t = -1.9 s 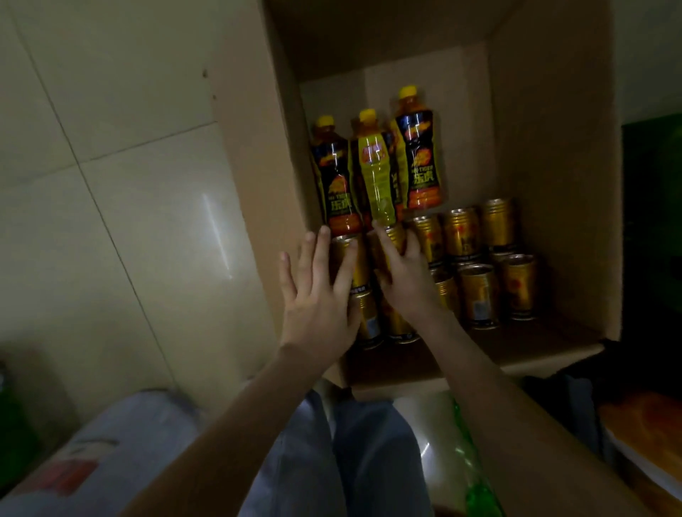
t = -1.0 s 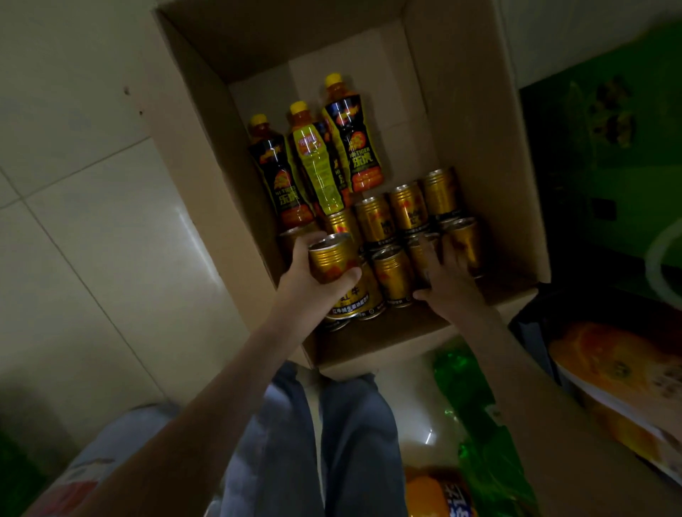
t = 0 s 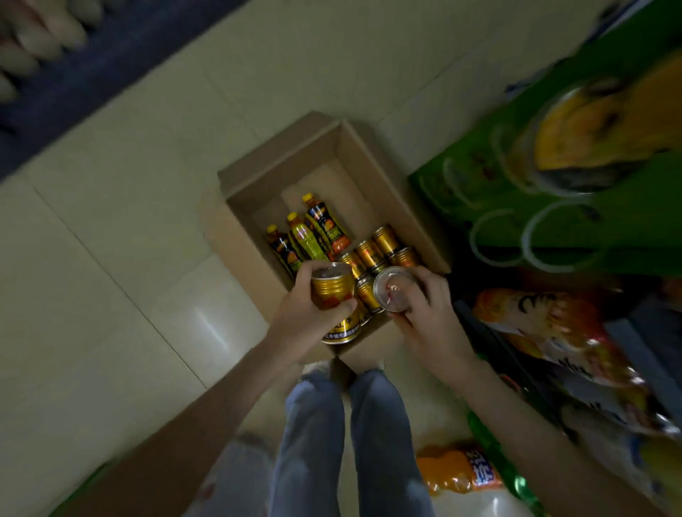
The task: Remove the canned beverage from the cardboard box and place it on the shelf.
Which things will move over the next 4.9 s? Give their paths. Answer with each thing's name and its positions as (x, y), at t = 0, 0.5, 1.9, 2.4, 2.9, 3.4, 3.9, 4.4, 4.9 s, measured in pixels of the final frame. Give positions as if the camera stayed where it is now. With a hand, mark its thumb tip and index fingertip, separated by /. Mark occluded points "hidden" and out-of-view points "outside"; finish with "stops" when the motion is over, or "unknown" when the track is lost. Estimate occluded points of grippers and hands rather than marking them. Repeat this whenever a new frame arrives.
gold Red Bull can: (335, 303) outside hidden hidden hidden hidden hidden hidden hidden

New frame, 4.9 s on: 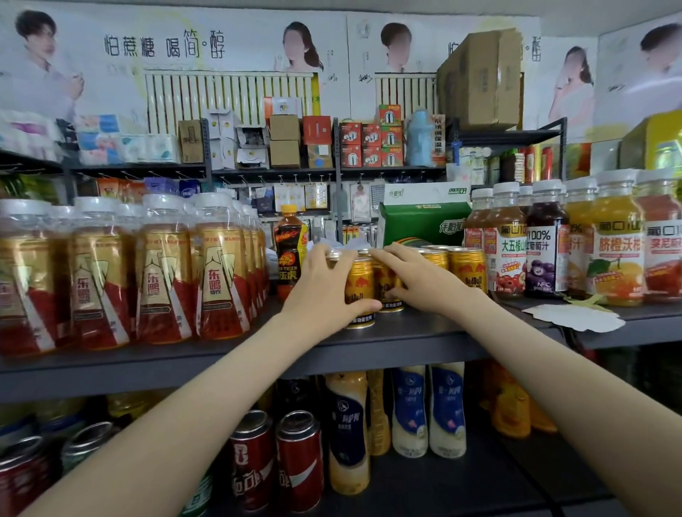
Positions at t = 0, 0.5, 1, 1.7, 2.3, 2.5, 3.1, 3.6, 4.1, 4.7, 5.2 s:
left hand: (382, 299)/(357, 246) (343, 316)/(333, 262) outside unknown
right hand: (385, 292)/(368, 245) (374, 309)/(382, 270) outside/(258, 508) outside unknown

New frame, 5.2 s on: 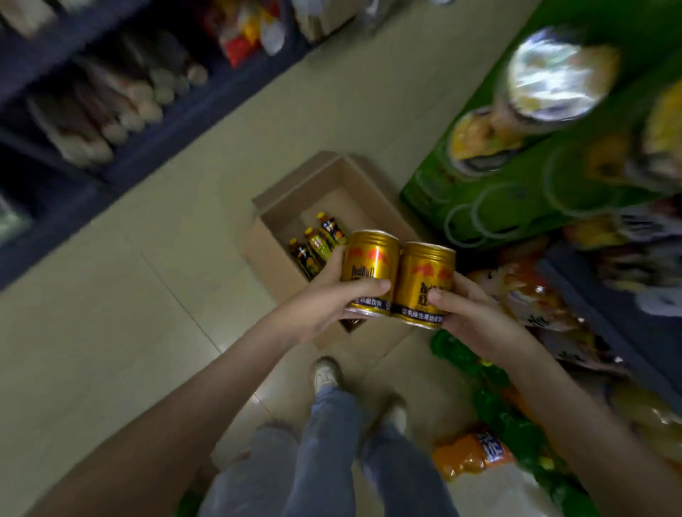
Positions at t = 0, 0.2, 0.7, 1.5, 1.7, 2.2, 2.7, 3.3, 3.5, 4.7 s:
gold Red Bull can: (370, 273) (509, 339) hidden hidden hidden hidden hidden hidden hidden hidden
gold Red Bull can: (423, 285) (657, 418) hidden hidden hidden hidden hidden hidden hidden hidden
left hand: (388, 290)/(375, 251) (544, 381)/(519, 314) unknown
right hand: (420, 296)/(407, 271) (648, 435)/(558, 337) unknown

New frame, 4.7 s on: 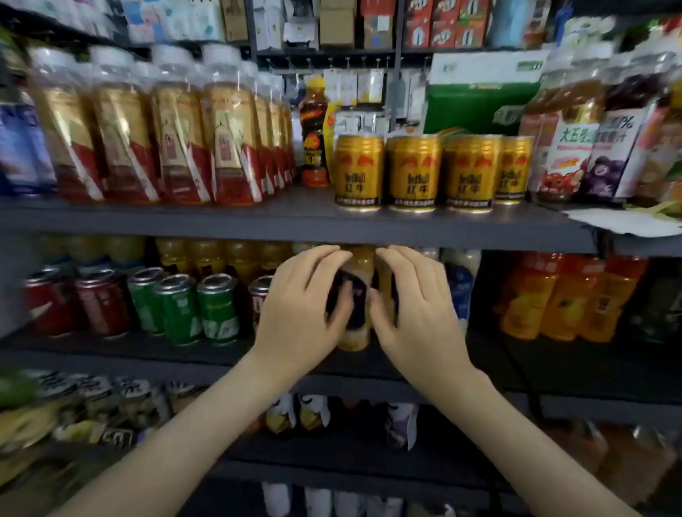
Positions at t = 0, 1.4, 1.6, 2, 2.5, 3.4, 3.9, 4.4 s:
left hand: (346, 280)/(342, 252) outside outside outside outside outside outside outside
right hand: (376, 288)/(381, 250) outside outside outside outside outside outside outside

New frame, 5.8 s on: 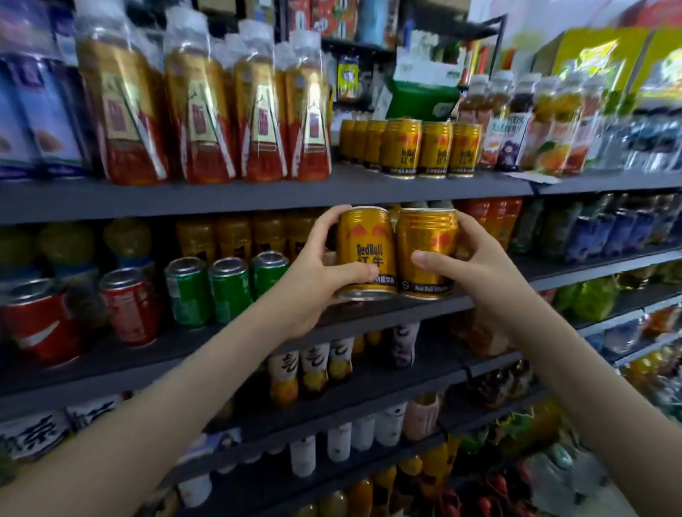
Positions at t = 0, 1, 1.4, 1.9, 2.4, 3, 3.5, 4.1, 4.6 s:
gold Red Bull can: (367, 253) (471, 125) (472, 114) (442, 51) (382, 91) (375, 97) (377, 94) (377, 94) hidden
gold Red Bull can: (426, 253) (523, 146) (503, 148) (500, 153) (500, 153) (500, 153) (500, 153) (500, 153) hidden
left hand: (385, 275)/(361, 207) (469, 150)/(444, 88) (470, 141)/(454, 77) (443, 76)/outside (417, 146)/(409, 102) (408, 167)/(423, 128) (405, 172)/(422, 132) (411, 217)/(398, 192) outside/(226, 499)
right hand: (412, 257)/(426, 209) (502, 148)/(515, 128) (481, 149)/(504, 122) (428, 54)/(416, 42) (372, 94)/(370, 86) (370, 117)/(360, 62) (410, 88)/(407, 48) (425, 202)/(421, 173) (286, 470)/(261, 438)

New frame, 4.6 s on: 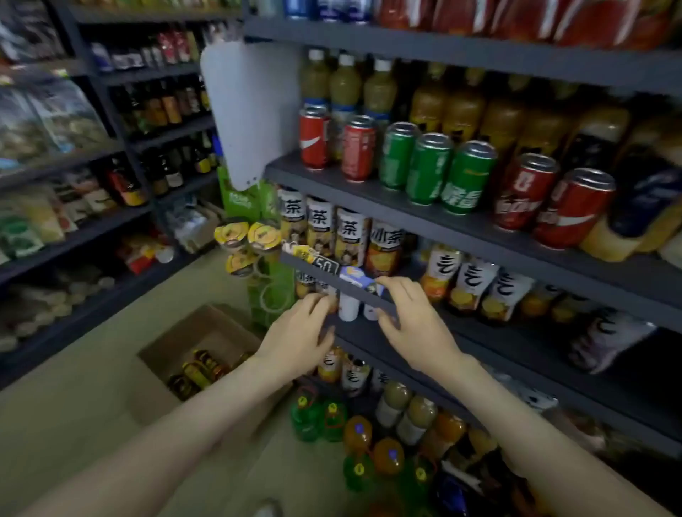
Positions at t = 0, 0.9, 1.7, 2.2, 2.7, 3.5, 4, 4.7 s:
gold Red Bull can: hidden (187, 323) (251, 364) (218, 372) (205, 385) (217, 385) (195, 354) (190, 300)
gold Red Bull can: hidden (238, 371) (238, 371) (238, 371) (238, 371) (234, 370) (229, 355) (224, 306)
left hand: (336, 322)/(338, 292) (149, 362)/(155, 343) (224, 391)/(219, 383) (220, 372)/(212, 373) (208, 377)/(201, 387) (221, 378)/(211, 385) (201, 345)/(193, 350) (188, 295)/(206, 295)
right hand: (377, 306)/(376, 275) (194, 350)/(201, 334) (260, 372)/(247, 360) (223, 385)/(215, 364) (237, 376)/(234, 357) (238, 375)/(230, 365) (218, 357)/(233, 343) (204, 301)/(230, 292)

